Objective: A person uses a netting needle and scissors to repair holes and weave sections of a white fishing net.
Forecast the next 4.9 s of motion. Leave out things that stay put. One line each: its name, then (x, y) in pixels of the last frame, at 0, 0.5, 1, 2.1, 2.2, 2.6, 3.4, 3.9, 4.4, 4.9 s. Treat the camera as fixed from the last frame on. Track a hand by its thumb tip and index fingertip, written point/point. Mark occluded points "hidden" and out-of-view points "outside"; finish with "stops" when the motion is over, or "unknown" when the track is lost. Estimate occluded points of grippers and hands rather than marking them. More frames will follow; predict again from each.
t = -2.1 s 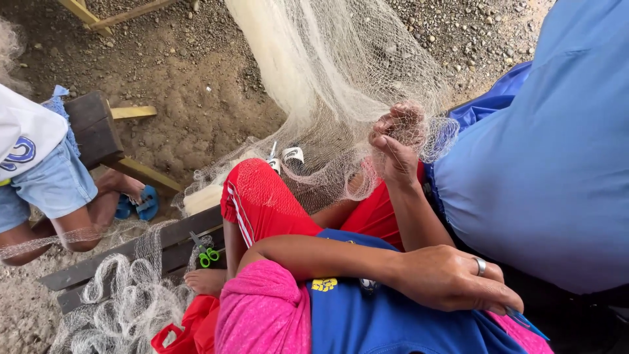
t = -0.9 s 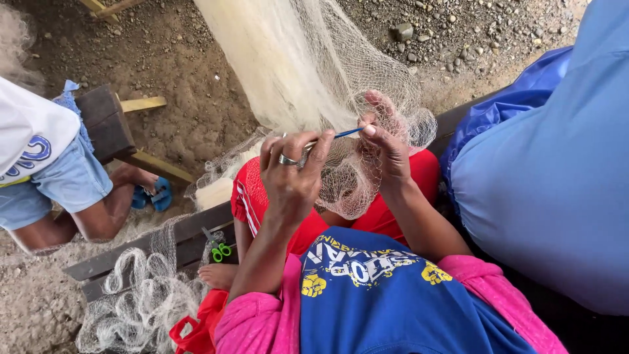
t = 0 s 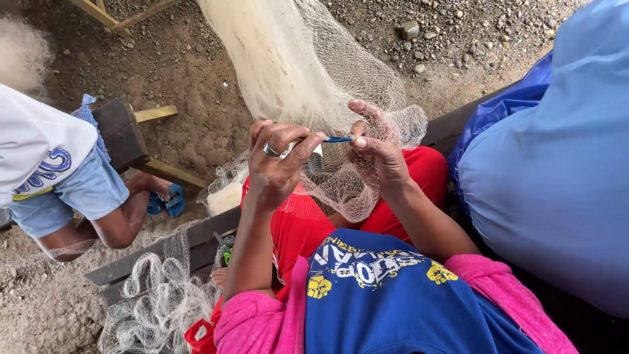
white fishing net: (319, 88) (326, 92) (348, 94) (328, 90) (326, 94) (335, 100) (330, 119) (325, 101) (336, 87) (335, 85)
blue netting needle: (324, 141) (326, 137) (324, 133) (300, 221) (300, 220) (365, 246) (420, 253) (411, 236) (334, 151) (328, 135)
left hand: (305, 137)/(325, 134) (308, 132)/(327, 132) (305, 133)/(323, 129) (308, 233)/(311, 206) (308, 232)/(309, 205) (371, 252)/(375, 223) (408, 253)/(415, 228) (400, 238)/(407, 212) (328, 159)/(331, 135) (313, 138)/(334, 126)
right hand: (349, 142)/(348, 139) (350, 136)/(348, 129) (359, 139)/(364, 110) (377, 123)/(372, 108) (369, 134)/(377, 96) (368, 142)/(378, 103) (371, 179)/(383, 124) (375, 146)/(374, 111) (364, 127)/(373, 78) (358, 129)/(369, 76)

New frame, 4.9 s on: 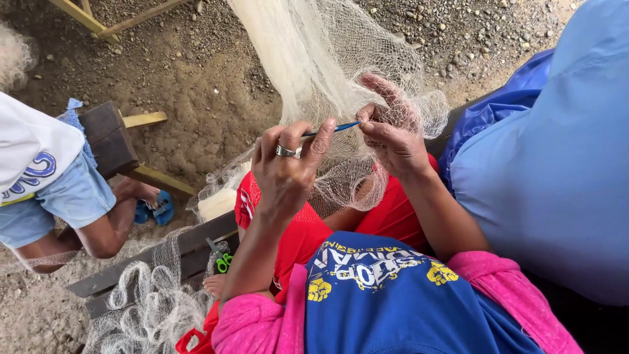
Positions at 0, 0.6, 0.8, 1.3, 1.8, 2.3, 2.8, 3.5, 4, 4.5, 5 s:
white fishing net: (334, 84) (325, 81) (326, 81) (331, 85) (326, 86) (314, 86) (318, 83) (324, 79) (325, 91) (325, 85) (321, 94)
blue netting needle: (329, 130) (326, 129) (326, 130) (327, 135) (340, 142) (366, 131) (361, 148) (264, 124) (290, 159) (297, 133) (289, 179)
left hand: (314, 134)/(336, 121) (310, 127)/(330, 121) (309, 127)/(328, 123) (308, 126)/(330, 126) (324, 135)/(341, 135) (356, 140)/(363, 131) (370, 172)/(372, 168) (326, 128)/(331, 130) (340, 183)/(345, 189) (341, 155)/(340, 155) (352, 211)/(350, 210)
right hand: (357, 125)/(366, 76) (352, 131)/(362, 75) (352, 132)/(362, 76) (349, 142)/(352, 88) (346, 143)/(353, 90) (354, 132)/(370, 80) (343, 126)/(355, 79) (347, 129)/(341, 104) (350, 136)/(339, 91) (347, 140)/(334, 94) (330, 152)/(324, 139)

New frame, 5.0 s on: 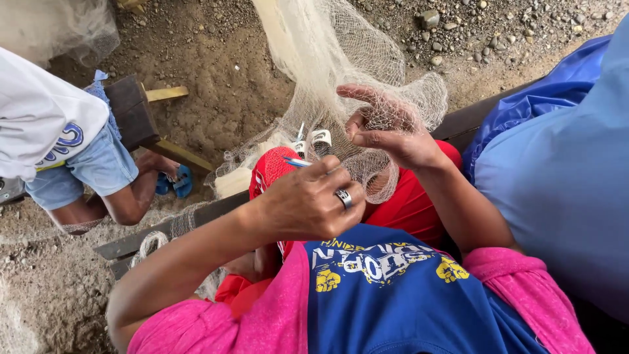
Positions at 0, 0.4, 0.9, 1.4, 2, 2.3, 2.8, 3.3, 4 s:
white fishing net: (339, 74) (342, 76) (345, 87) (343, 88) (345, 86) (353, 82) (355, 82) (351, 79) (356, 75)
blue netting needle: (300, 163) (388, 285) (330, 213) (374, 233) (379, 232) (365, 235) (413, 239) (430, 216) (457, 196)
left hand: (363, 201)/(361, 200) (382, 279)/(397, 278) (329, 204)/(339, 183) (374, 236)/(384, 214) (377, 235)/(393, 213) (362, 236)/(382, 213) (408, 239)/(428, 215) (423, 221)/(441, 189) (452, 200)/(469, 162)
right hand: (345, 138)/(340, 123) (361, 125)/(358, 77) (368, 124)/(370, 79) (364, 131)/(366, 92) (373, 124)/(380, 88) (389, 129)/(407, 80) (389, 127)/(404, 76) (392, 117)/(407, 76) (409, 110)/(422, 72)

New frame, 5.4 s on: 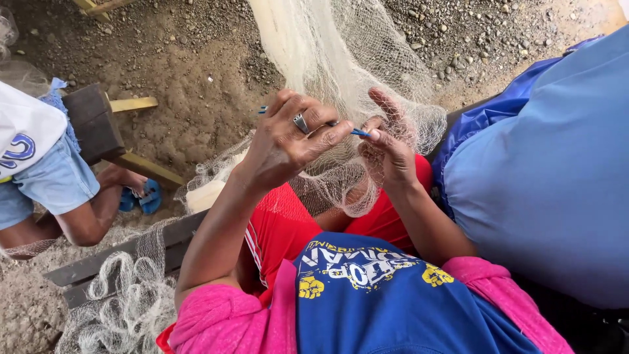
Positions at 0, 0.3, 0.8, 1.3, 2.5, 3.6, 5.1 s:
white fishing net: (344, 77) (342, 73) (345, 71) (340, 73) (335, 83) (342, 95) (353, 78)
blue netting needle: (324, 122) (366, 134) (352, 128) (346, 138) hidden hidden (379, 178)
left hand: (338, 120)/(343, 125) (356, 130)/(363, 135) (364, 131)/(364, 132) (339, 142)/(350, 135) (377, 267)/(377, 263) (344, 233)/(357, 217) (374, 187)/(380, 164)
right hand: (369, 132)/(366, 127) (363, 135)/(375, 95) (358, 135)/(368, 96) (345, 120)/(356, 76) (350, 139)/(355, 94) (344, 155)/(351, 119) (401, 113)/(393, 108)

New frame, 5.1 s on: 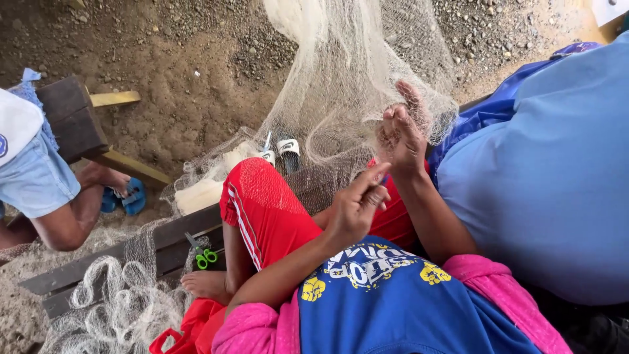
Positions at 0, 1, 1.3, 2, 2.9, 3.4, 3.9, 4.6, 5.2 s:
white fishing net: (359, 79) (359, 102) (375, 92) (382, 75) (397, 53) (392, 44) (389, 47) (393, 47) (383, 46)
blue netting needle: (382, 180) (355, 197) stops
green-handled scissors: (202, 254) (194, 241) (195, 243) (196, 245) (244, 220) (248, 221) (385, 195) (409, 181) (399, 180)
left hand: (383, 191)/(389, 167) (206, 242)/(196, 237) (197, 254)/(192, 253) (197, 254)/(191, 249) (246, 236)/(234, 225) (251, 233)/(246, 219) (381, 214)/(387, 176) (398, 205)/(404, 179) (388, 200)/(394, 167)
right hand: (406, 115)/(398, 110) (401, 135)/(401, 127) (394, 131)/(397, 102) (391, 120)/(386, 117) (437, 109)/(424, 113) (442, 109)/(425, 109) (434, 108)/(412, 102) (422, 114)/(393, 113) (417, 115)/(383, 115)

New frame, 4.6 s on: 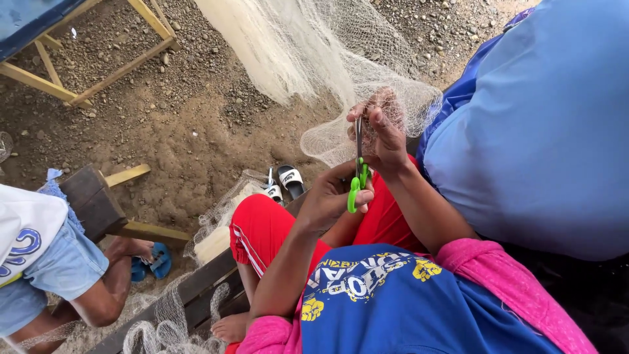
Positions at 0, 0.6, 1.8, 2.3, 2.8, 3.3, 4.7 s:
white fishing net: (334, 61) (325, 62) (324, 68) (324, 74) (330, 75) (329, 76) (319, 78)
green-handled scissors: (358, 167) (352, 169) (315, 144) (318, 154) (313, 159) (308, 163) (288, 171)
left hand: (376, 196)/(376, 171) (367, 194)/(364, 163) (315, 154)/(299, 129) (311, 162)/(303, 139) (302, 169)/(295, 145) (295, 174)/(289, 151) (280, 179)/(269, 159)
right hand: (378, 109)/(355, 116) (373, 111)/(346, 120) (384, 100)/(372, 101) (386, 106)/(376, 115) (383, 120)/(353, 130) (378, 132)/(349, 133) (359, 123)/(324, 135)

